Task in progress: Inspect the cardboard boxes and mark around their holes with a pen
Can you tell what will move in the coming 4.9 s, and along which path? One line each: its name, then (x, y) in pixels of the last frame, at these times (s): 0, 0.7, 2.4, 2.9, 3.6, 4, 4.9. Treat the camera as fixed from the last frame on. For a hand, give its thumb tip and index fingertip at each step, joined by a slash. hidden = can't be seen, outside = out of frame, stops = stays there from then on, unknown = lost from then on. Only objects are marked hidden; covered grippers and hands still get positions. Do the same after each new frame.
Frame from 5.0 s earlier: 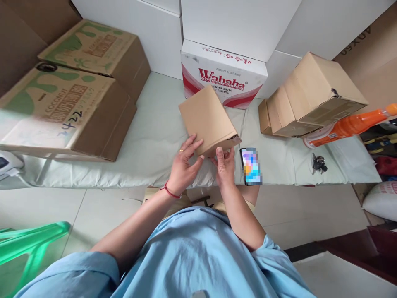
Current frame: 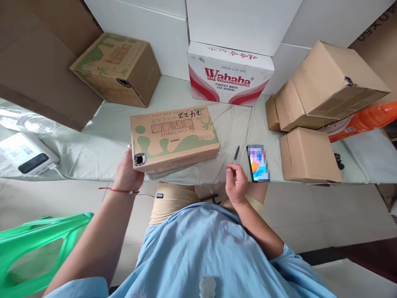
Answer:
coconut-print box marked 2422: (174, 138) (195, 140) (202, 160) (171, 150) (196, 147) (186, 147) (185, 153)
left hand: (134, 140)/(145, 144) (164, 144)/(168, 138) (166, 198)/(150, 155) (105, 163)/(123, 147) (162, 186)/(143, 165) (156, 172)/(144, 151) (129, 166)/(127, 165)
right hand: (229, 170)/(225, 166) (231, 146)/(234, 138) (236, 172)/(237, 159) (215, 189)/(231, 156) (235, 165)/(234, 152) (224, 178)/(235, 156) (234, 177)/(231, 164)

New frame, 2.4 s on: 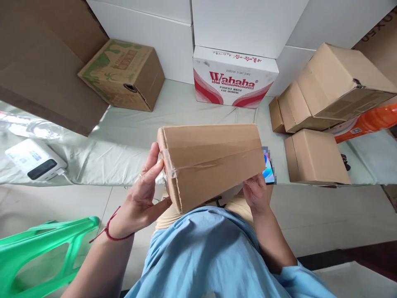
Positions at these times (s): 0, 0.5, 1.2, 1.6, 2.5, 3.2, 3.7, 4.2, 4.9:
coconut-print box marked 2422: (211, 164) (182, 156) (205, 151) (194, 151) (194, 157) (188, 162) (190, 158) (192, 154) (187, 159)
black and white pen: (242, 158) (242, 158) (242, 158) (242, 158) (242, 158) (242, 158) (237, 154) (271, 102) (171, 124)
left hand: (177, 203)/(162, 161) (119, 170)/(134, 153) (172, 191)/(154, 170) (166, 177)/(153, 156) (140, 171)/(137, 170) (159, 154)/(152, 147) (204, 182)/(214, 171) (208, 179)/(217, 165) (207, 177)/(213, 168)
right hand: (244, 175)/(245, 162) (225, 193)/(241, 160) (243, 169)/(241, 155) (233, 182)/(243, 159) (243, 180)/(239, 167) (239, 188)/(233, 190) (239, 160)/(238, 162) (263, 94)/(254, 103) (159, 129)/(162, 127)

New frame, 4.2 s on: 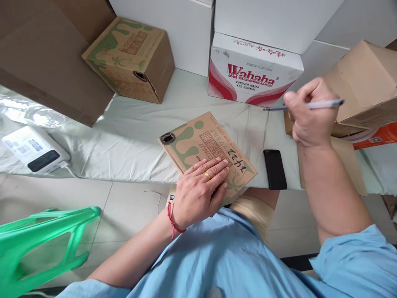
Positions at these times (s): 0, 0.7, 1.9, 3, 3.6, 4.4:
coconut-print box marked 2422: (208, 156) (202, 161) stops
black and white pen: (304, 106) (193, 123) (187, 121) (189, 120) (189, 119) (185, 121)
right hand: (296, 97)/(280, 105) (176, 127)/(180, 125) (176, 134)/(179, 136) (177, 128)/(181, 132) (174, 126)/(178, 131) (169, 127)/(174, 131)

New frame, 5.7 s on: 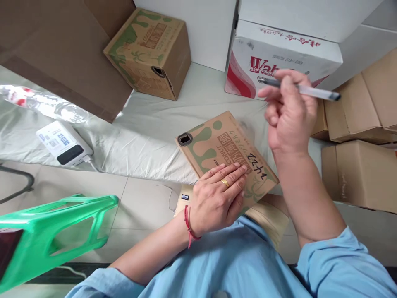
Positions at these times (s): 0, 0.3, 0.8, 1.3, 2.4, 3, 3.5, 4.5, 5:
coconut-print box marked 2422: (226, 161) (227, 159) (232, 166) (236, 157) (237, 159) (245, 145) (232, 159) (224, 152) (147, 155)
black and white pen: (299, 89) (286, 177) (263, 176) stops
black smartphone: (294, 167) (294, 167) (294, 167) (291, 172) (307, 162) (224, 150) (274, 144) (301, 173) (301, 173)
left hand: (243, 192)/(250, 179) (237, 191)/(247, 184) (232, 208)/(225, 182) (239, 202)/(244, 185) (244, 200)/(245, 186) (237, 206)/(236, 189) (238, 205)/(236, 188) (183, 173)/(199, 164) unknown
right hand: (281, 81)/(271, 87) (280, 173)/(274, 169) (278, 176)/(282, 161) (282, 180)/(301, 176) (287, 172)/(309, 157) (214, 169)/(241, 141) (256, 168)/(288, 144) (287, 169)/(274, 157) (179, 203)/(182, 160)

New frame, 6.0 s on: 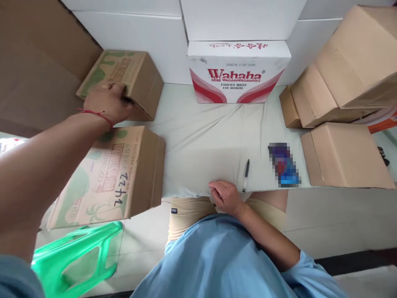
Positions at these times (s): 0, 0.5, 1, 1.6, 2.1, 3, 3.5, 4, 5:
coconut-print box marked 2422: (109, 178) (109, 178) (109, 178) (109, 178) (107, 196) (104, 220) (99, 143) (116, 130) (137, 96)
coconut-print cardboard box: (125, 84) (136, 85) (189, 124) (220, 134) stops
left hand: (141, 95)/(121, 93) (143, 86)/(122, 95) (198, 102)/(190, 106) (261, 164)/(247, 149) unknown
right hand: (212, 190)/(206, 189) (208, 192)/(205, 192) (207, 191)/(204, 190) (207, 192)/(205, 191) (219, 187)/(212, 187) (145, 250)/(144, 226) (131, 181)/(142, 181) (167, 213)/(175, 215) (242, 174)/(245, 158)

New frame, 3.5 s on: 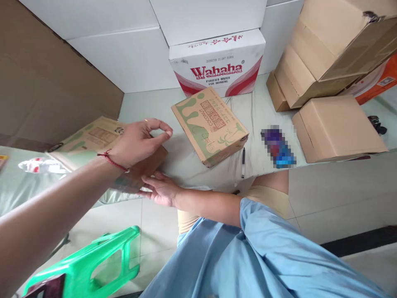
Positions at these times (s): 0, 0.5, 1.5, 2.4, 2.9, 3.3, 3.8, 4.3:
coconut-print box marked 2422: (105, 151) (119, 139) (131, 105) stops
coconut-print cardboard box: (210, 126) (210, 126) (209, 126) (197, 154) (199, 152) (208, 149) (207, 150) (192, 151)
left hand: (173, 133)/(169, 135) (101, 145)/(114, 156) unknown
right hand: (137, 181)/(147, 179) (171, 204)/(179, 206) (233, 159)/(237, 145) (262, 153)/(240, 146) (262, 155)/(242, 145) (246, 154)/(244, 155) (249, 146)/(247, 151) (237, 159)/(233, 148)

